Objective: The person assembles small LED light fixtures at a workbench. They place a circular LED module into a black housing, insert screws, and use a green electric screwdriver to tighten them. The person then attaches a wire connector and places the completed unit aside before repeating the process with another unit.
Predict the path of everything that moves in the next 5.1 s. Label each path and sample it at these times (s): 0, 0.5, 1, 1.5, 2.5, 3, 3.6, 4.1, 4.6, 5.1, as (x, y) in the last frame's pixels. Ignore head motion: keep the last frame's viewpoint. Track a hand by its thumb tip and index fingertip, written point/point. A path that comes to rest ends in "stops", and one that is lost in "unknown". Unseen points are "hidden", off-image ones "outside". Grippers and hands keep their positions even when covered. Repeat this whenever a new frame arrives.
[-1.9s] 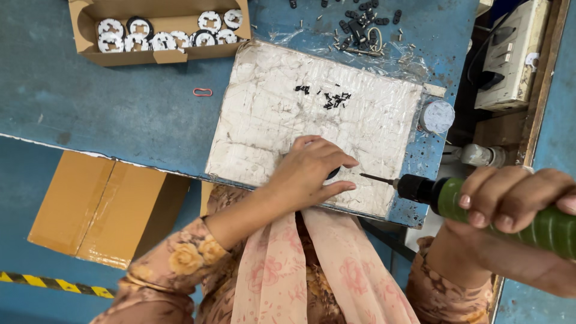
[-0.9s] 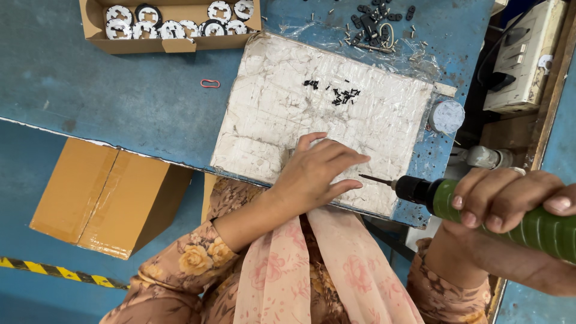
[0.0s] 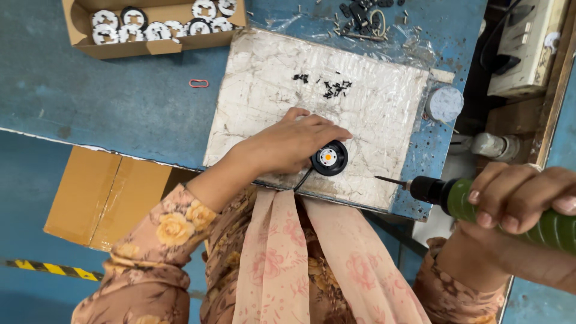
green electric screwdriver: (497, 209) (477, 203) (459, 198) (445, 186) (441, 168) (482, 212) (481, 220) (483, 222) (470, 214) (469, 209)
small black screw: hidden hidden hidden hidden hidden hidden hidden (329, 122) (335, 143) (343, 168)
left hand: (307, 163)/(350, 133) (327, 182)/(337, 160) (324, 182)/(336, 168) (319, 179)/(334, 166) (317, 178)/(333, 165) (325, 107)/(319, 101) (325, 98)/(328, 95) (327, 115)/(320, 109) (335, 154)/(334, 146) (343, 173)/(345, 152)
right hand: (566, 254)/(558, 206) outside/(526, 208) (541, 248)/(485, 203) (531, 227)/(450, 177) (516, 212)/(453, 160) (528, 237)/(523, 204) outside/(510, 210) outside/(514, 214) outside/(509, 209) outside/(522, 211)

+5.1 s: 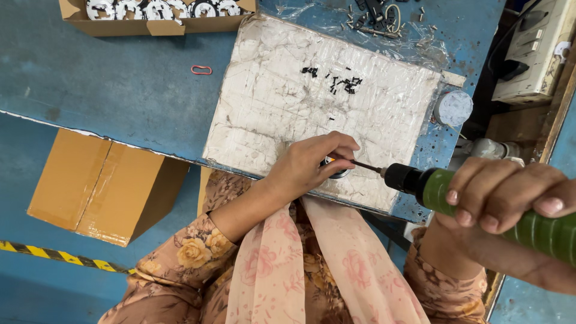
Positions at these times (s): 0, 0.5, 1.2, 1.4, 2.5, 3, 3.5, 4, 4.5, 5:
green electric screwdriver: (481, 205) (483, 206) (477, 197) (477, 199) (458, 210) (447, 229) (469, 188) (465, 181) (460, 177) (455, 168)
left hand: (351, 166)/(354, 144) (350, 167)/(353, 141) (343, 164)/(355, 134) (340, 163)/(355, 136) (339, 182)/(347, 138) (336, 184)/(347, 138) (342, 190)/(348, 133) (343, 183)/(348, 136) stops
right hand: outside/(539, 209) outside/(538, 208) outside/(483, 189) (571, 256)/(467, 184) (530, 247)/(447, 194) (497, 256)/(429, 209) (573, 261)/(492, 179) (568, 254)/(487, 169) (556, 247)/(477, 167) (547, 226)/(473, 151)

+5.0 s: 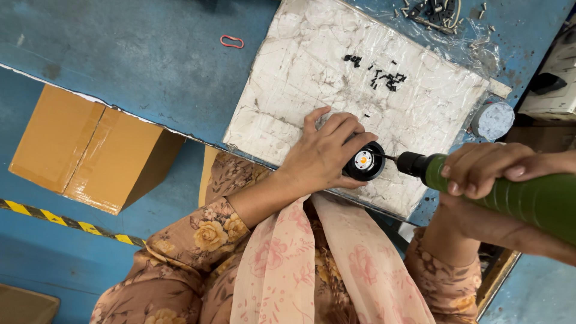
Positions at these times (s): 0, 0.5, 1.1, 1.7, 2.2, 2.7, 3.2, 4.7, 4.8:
green electric screwdriver: (491, 187) (483, 186) (531, 201) (542, 224) (521, 189) (510, 183) (508, 160) (473, 150) (477, 161)
left hand: (362, 185)/(371, 137) (360, 183)/(376, 138) (377, 184)/(378, 127) (341, 188)/(407, 140) (370, 184)/(369, 132) (369, 182)/(371, 131) (370, 180)/(370, 128) (371, 178)/(365, 138) (371, 177)/(367, 135)
right hand: outside/(515, 172) (575, 253)/(487, 170) outside outside/(565, 214) outside/(517, 165) outside/(516, 164) outside/(502, 154) (561, 196)/(447, 140) outside/(465, 153)

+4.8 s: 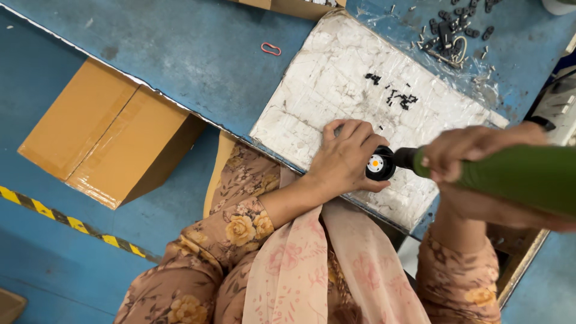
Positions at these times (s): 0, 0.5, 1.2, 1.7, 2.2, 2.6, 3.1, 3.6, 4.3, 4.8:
green electric screwdriver: (491, 171) (513, 219) (492, 205) (529, 271) (522, 250) (494, 237) (478, 229) (468, 225) (538, 239) outside
black round LED housing with cable: (377, 164) (377, 164) (377, 166) (378, 172) (380, 172) (382, 175) (380, 174) (382, 173) (379, 172) (368, 161)
left hand: (385, 185)/(384, 145) (384, 187)/(383, 144) (382, 186)/(383, 147) (367, 199)/(393, 149) (370, 198)/(389, 148) (370, 199)/(392, 152) (369, 198)/(391, 152) (364, 193)/(395, 152) (368, 198)/(393, 148) (366, 188)/(381, 132)
right hand: outside/(480, 163) outside/(533, 204) (568, 299)/(490, 219) outside/(525, 233) outside/(511, 220) (555, 316)/(513, 233) (543, 314)/(506, 233) (539, 310)/(484, 232) outside/(551, 202) (510, 243)/(483, 206)

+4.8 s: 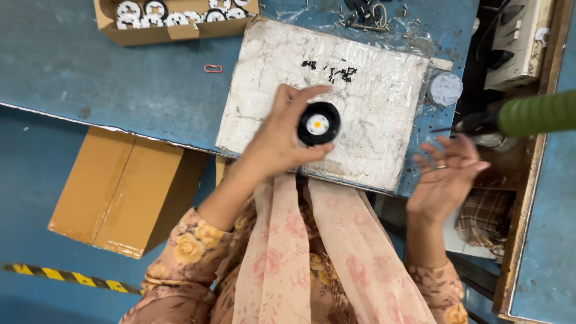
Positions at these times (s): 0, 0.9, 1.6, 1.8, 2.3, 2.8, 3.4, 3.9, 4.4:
black round LED housing with cable: (318, 124) (308, 129) (322, 133) (330, 124) (333, 122) (329, 131) (321, 131) stops
left hand: (324, 150)/(320, 96) (311, 144)/(317, 113) (335, 146)/(339, 115) (363, 127)/(360, 108) (363, 124)/(367, 114) (342, 132)/(342, 123) (322, 145)/(315, 115) (311, 149)/(316, 128) (315, 152)/(317, 129)
right hand: (484, 168)/(454, 143) (387, 172)/(390, 145) (394, 121)/(365, 107) (388, 110)/(366, 101) (388, 109)/(389, 106) (374, 106)/(381, 103) (348, 136)/(363, 97) (326, 149)/(329, 130) (323, 155)/(334, 134)

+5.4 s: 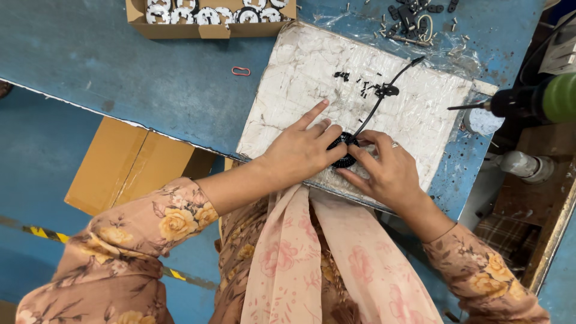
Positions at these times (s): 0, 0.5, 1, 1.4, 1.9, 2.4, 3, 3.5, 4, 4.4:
left hand: (331, 153)/(336, 146) (334, 144)/(336, 129) (334, 139)/(333, 128) (333, 139)/(330, 126) (348, 192)/(366, 187) (364, 178)/(369, 162) (341, 157)/(344, 138) (353, 158)/(346, 140) (360, 164)/(348, 134) (340, 168)/(345, 151)
right hand: (342, 172)/(352, 148) (361, 128)/(357, 119) (343, 150)/(348, 140) (343, 154)/(343, 139) (366, 212)/(376, 210) (379, 192)/(392, 196) (393, 161)/(410, 161) (390, 161)/(407, 162) (384, 172)/(403, 161) (356, 166)/(362, 151)

